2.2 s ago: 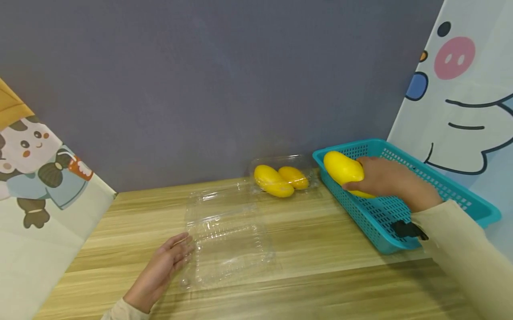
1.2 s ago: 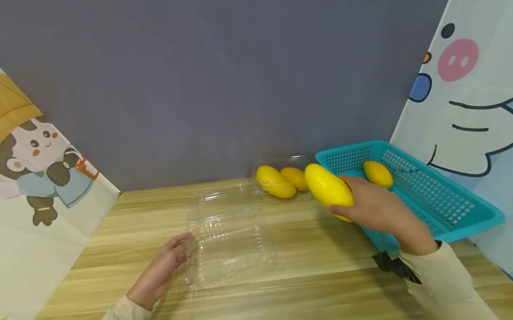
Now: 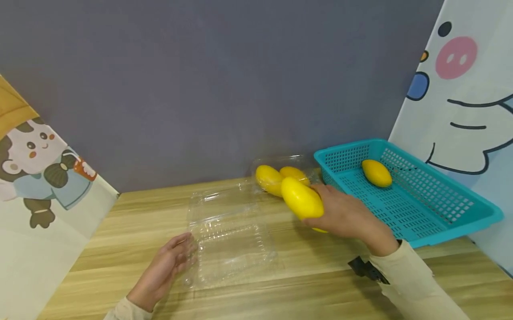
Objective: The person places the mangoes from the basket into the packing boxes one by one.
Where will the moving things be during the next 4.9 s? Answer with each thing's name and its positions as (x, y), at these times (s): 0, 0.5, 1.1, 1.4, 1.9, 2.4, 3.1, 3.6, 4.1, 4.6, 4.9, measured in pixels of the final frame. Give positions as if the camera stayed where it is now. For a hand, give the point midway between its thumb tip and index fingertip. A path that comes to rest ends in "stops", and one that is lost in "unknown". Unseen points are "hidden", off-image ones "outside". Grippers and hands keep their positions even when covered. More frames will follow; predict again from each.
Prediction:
large yellow mango: (304, 202) (303, 201) (298, 202) (294, 202) (286, 205) (281, 206) (264, 211) (248, 219) (241, 225) (235, 232) (231, 236)
right hand: (309, 204) (309, 205) (304, 207) (301, 207) (293, 208) (288, 211) (269, 217) (252, 225) (246, 230) (240, 238) (237, 241)

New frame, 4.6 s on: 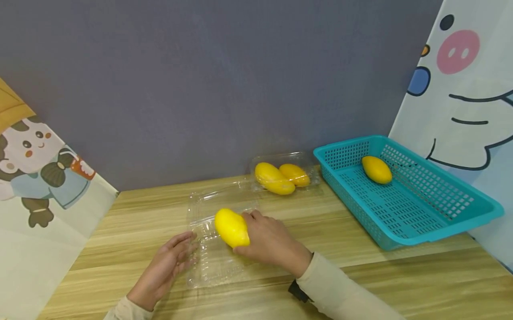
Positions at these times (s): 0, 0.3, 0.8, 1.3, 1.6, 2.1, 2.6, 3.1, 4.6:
large yellow mango: (234, 230) (231, 235) (224, 243) (219, 248) (215, 250) (214, 251) (215, 251) (219, 254) (223, 254)
right hand: (240, 237) (237, 240) (230, 249) (224, 254) (220, 259) (219, 258) (216, 257) (220, 251) (236, 230)

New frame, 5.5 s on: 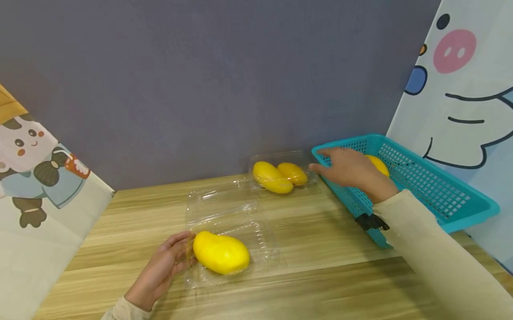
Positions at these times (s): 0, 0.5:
right hand: (315, 159) (349, 154)

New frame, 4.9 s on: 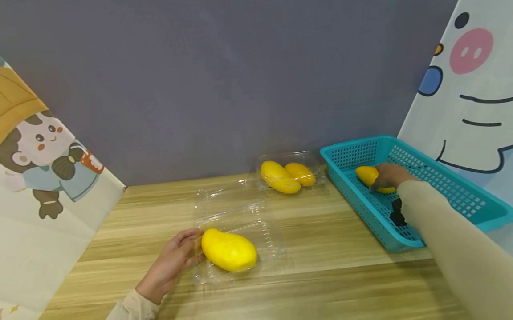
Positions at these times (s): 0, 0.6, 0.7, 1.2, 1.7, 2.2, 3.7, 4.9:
small orange-yellow mango: (374, 179) (374, 177) (372, 174) (371, 169) (365, 169) (362, 181) (298, 201) (248, 229)
right hand: (380, 182) (379, 179) (377, 176) (375, 172) (369, 171) (365, 182) (300, 204) (249, 229)

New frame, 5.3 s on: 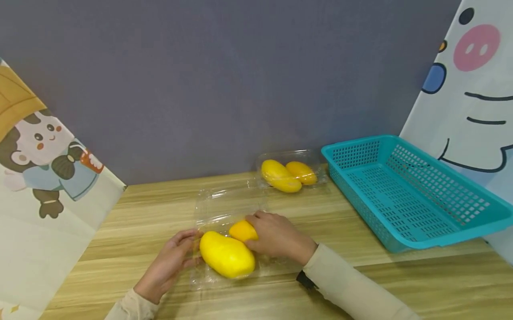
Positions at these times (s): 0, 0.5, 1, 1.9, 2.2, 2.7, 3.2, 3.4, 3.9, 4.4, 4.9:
large yellow mango: (227, 255) (227, 255) (227, 255) (227, 255) (227, 255) (227, 255) (227, 255) (222, 244) (220, 234) stops
small orange-yellow mango: (248, 233) (249, 234) (245, 234) (244, 231) (244, 231) (244, 231) (244, 231) (245, 225) (243, 217) stops
clear plastic clamshell box: (237, 235) (237, 235) (237, 235) (228, 228) (224, 220) (227, 226) (228, 226) stops
left hand: (196, 237) (197, 237) (193, 238) (186, 220) (181, 210) (174, 205) (173, 210) (174, 213) (186, 221) (190, 229) (188, 243)
right hand: (247, 231) (250, 232) (245, 229) (257, 200) (257, 192) (266, 182) (266, 183) (267, 181) (269, 193) (273, 209) (275, 225)

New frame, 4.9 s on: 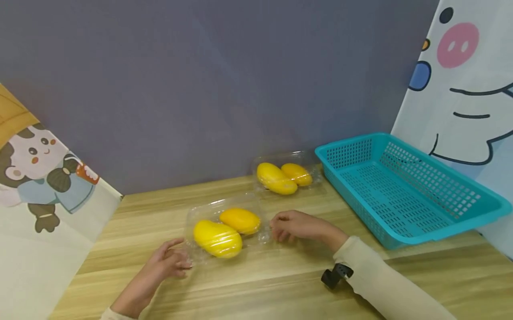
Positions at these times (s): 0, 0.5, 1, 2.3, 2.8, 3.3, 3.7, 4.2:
left hand: (185, 250) (192, 267) (193, 264) (193, 264) (191, 267) (177, 263) (204, 259) (216, 265)
right hand: (272, 227) (269, 239) (268, 243) (267, 243) (268, 244) (272, 231) (248, 246) (246, 250)

